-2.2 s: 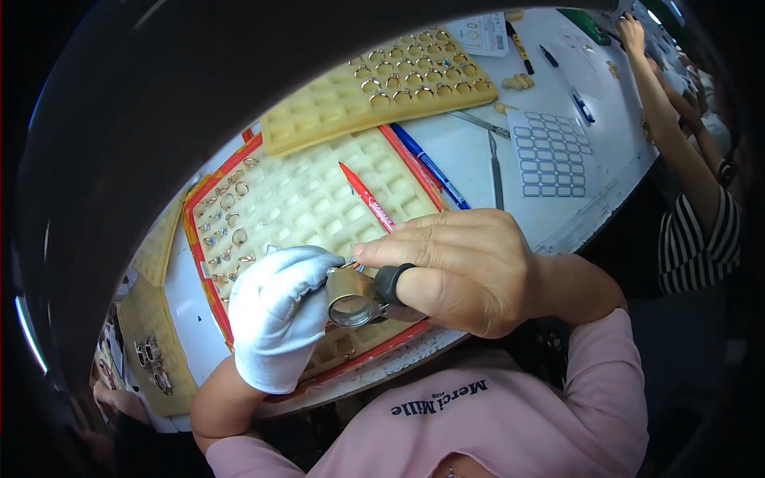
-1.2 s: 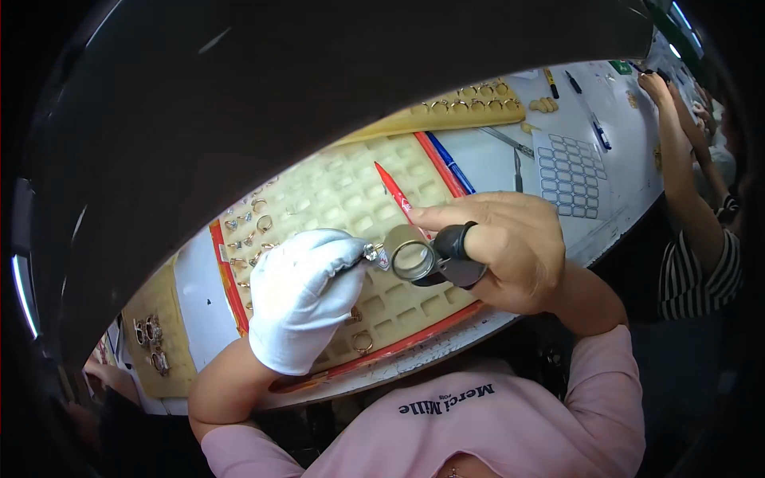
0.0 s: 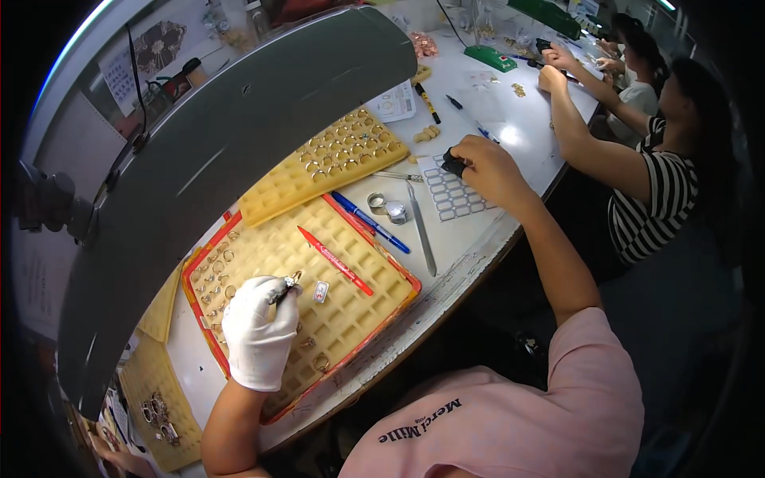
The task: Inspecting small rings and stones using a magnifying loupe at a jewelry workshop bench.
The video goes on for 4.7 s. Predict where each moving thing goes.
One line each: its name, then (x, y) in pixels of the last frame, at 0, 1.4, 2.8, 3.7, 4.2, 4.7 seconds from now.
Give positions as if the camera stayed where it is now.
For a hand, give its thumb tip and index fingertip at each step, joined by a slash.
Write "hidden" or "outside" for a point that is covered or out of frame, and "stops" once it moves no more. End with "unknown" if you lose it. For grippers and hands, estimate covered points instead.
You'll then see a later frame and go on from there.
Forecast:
gold gemstone ring with tag: (293, 278) (322, 294) (325, 294) (328, 299) stops
steel scalpel: (422, 231) (375, 295) (356, 278) (360, 306) (355, 306) (361, 310)
left hand: (288, 291)/(288, 288) (314, 310)/(310, 303) (309, 311)/(305, 305) (314, 316)/(309, 306) stops
right hand: (465, 170)/(453, 158) (422, 300)/(417, 274) (405, 276)/(395, 264) (362, 325)/(366, 302) (363, 327)/(361, 301) (367, 326)/(367, 303)

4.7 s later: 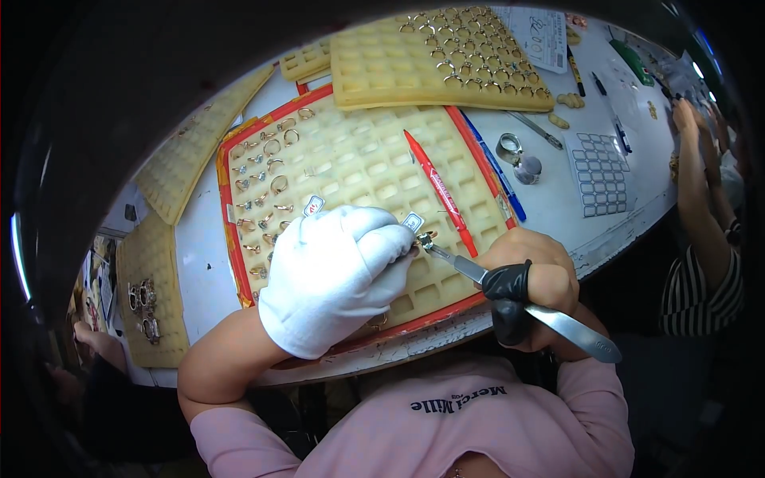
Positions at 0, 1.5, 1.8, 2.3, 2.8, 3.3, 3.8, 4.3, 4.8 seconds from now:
gold gemstone ring with tag: (424, 240) (426, 241) (423, 239) (421, 236) (420, 234) stops
steel scalpel: (520, 300) (527, 301) (530, 295) (513, 307) (526, 300) (527, 306) (519, 318) (533, 318) (528, 312)
right hand: (481, 305)/(497, 276) (488, 309)/(498, 285) (494, 305)/(503, 281) (471, 308)/(490, 295) (483, 312)/(495, 287) (472, 295)/(467, 259) (464, 307)/(464, 270) (481, 306)/(479, 267) (451, 295)/(472, 268)

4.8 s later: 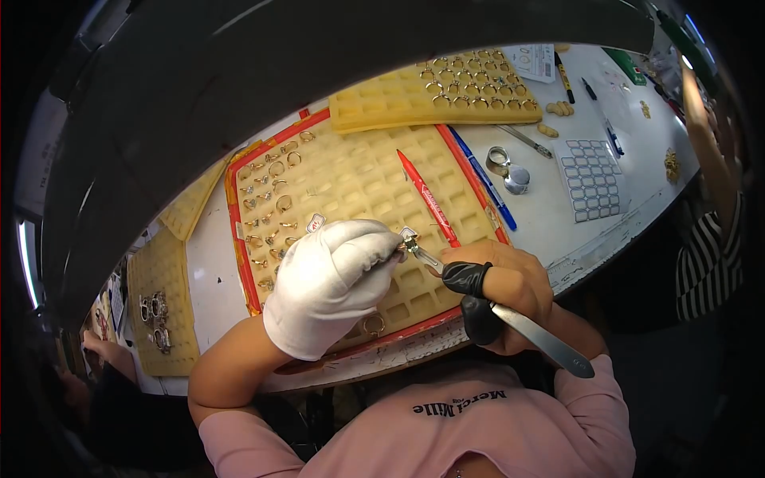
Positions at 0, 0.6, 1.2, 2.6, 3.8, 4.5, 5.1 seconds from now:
gold gemstone ring with tag: (408, 244) (409, 242) (401, 225) (382, 212) (394, 215) (388, 215) (384, 212)
steel scalpel: (502, 312) (500, 312) (564, 204) (528, 178) stops
left hand: (391, 262)/(398, 243) (388, 260)/(395, 241) (379, 241)/(384, 224) (373, 223)/(381, 204) (375, 233)/(380, 213) (372, 230)/(377, 211) (379, 233)/(381, 215)
right hand: (440, 302)/(456, 275) (455, 304)/(453, 272) (553, 199)/(552, 186) (429, 217)/(418, 203) (442, 213)/(427, 199) (438, 216)/(423, 201) (416, 220)/(404, 209)

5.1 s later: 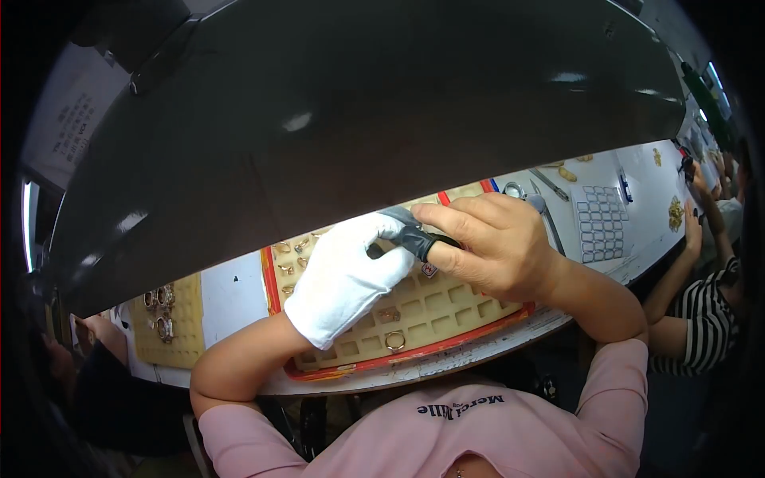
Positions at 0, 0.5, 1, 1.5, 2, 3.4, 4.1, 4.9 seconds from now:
gold gemstone ring with tag: (418, 237) (415, 235) (417, 238) (422, 233) (422, 235) hidden (424, 225) (430, 212)
left hand: (410, 256)/(412, 238) (419, 255)/(406, 240) (414, 265)/(408, 246) (407, 251)/(406, 241) (424, 247)/(420, 247) (433, 226)/(444, 238) (421, 244)/(426, 238) (422, 240)/(424, 231)
right hand: (448, 249)/(440, 238) (444, 238)/(426, 231) (437, 245)/(421, 247) (444, 243)/(439, 244) (457, 242)/(450, 232) (469, 232)/(458, 209) (459, 238)/(440, 228) (460, 220)/(454, 203)

